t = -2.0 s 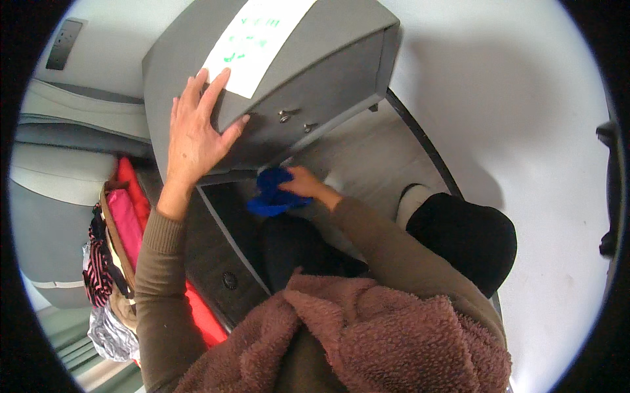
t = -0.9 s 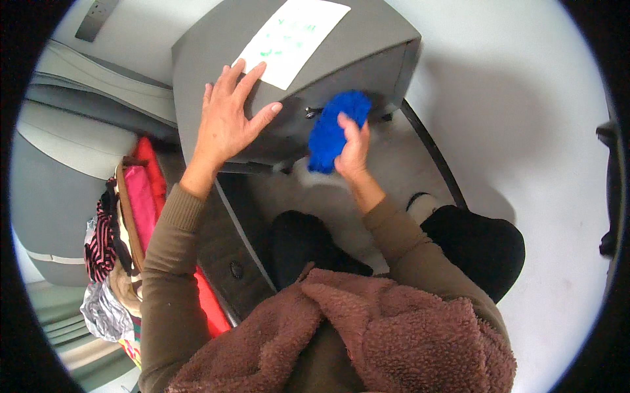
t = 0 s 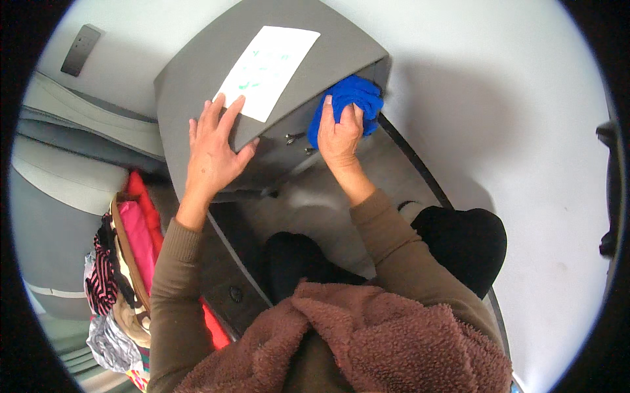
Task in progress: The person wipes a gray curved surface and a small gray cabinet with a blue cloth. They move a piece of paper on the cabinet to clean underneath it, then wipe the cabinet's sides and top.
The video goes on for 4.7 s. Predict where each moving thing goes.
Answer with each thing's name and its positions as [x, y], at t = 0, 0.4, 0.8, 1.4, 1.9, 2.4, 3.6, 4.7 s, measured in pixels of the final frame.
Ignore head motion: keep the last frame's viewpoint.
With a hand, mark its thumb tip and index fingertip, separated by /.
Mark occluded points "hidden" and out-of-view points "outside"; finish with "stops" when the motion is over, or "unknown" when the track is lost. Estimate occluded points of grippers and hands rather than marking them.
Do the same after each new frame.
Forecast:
blue cloth: [349, 106] [357, 102] [354, 102] [338, 101] [342, 104] [310, 125] [353, 157] [266, 165]
right hand: [328, 98]/[335, 100] [340, 89]/[344, 104] [343, 92]/[349, 95] [327, 87]/[350, 79] [339, 82]/[348, 87] [282, 123]/[293, 112] [355, 141]/[373, 143] [248, 180]/[248, 172]

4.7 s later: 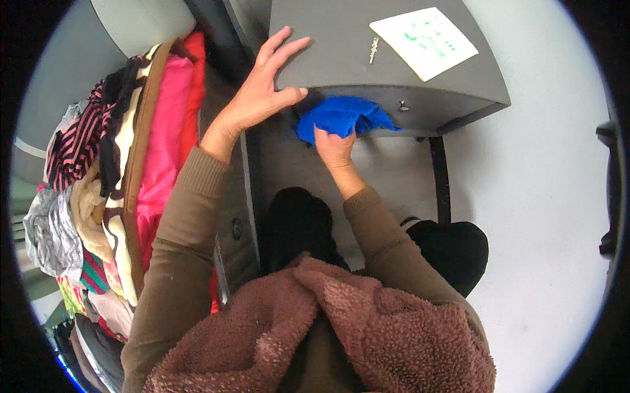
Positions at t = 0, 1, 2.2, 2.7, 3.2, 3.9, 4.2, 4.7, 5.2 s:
blue cloth: [343, 117] [401, 144] [351, 146] [379, 112] [324, 149] [334, 12] [267, 49] [279, 77] [282, 6]
left hand: [301, 94]/[309, 41] [306, 79]/[303, 39] [284, 55]/[275, 25] unknown
right hand: [316, 119]/[320, 111] [425, 136]/[417, 130] [367, 130]/[373, 125] [337, 92]/[358, 87] [329, 126]/[337, 125] outside outside [347, 99]/[323, 57] [335, 111]/[312, 60]

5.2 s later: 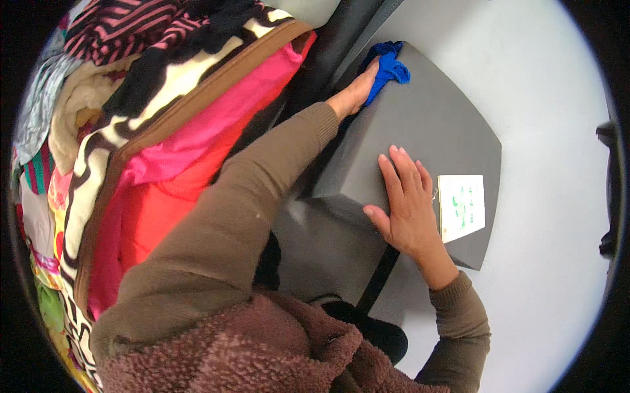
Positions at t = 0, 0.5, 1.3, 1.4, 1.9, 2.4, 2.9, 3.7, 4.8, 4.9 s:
blue cloth: [385, 69] [324, 154] [334, 105] [334, 105] [294, 171] [293, 195] [308, 157] [298, 181] [291, 192] [295, 188]
left hand: [381, 61]/[388, 66] [320, 149]/[321, 147] [337, 135]/[337, 125] [333, 137]/[331, 129] [294, 190]/[298, 177] [302, 165]/[299, 150] [324, 145]/[322, 139] [320, 150]/[324, 145] [312, 167]/[312, 159] [319, 147]/[321, 140]

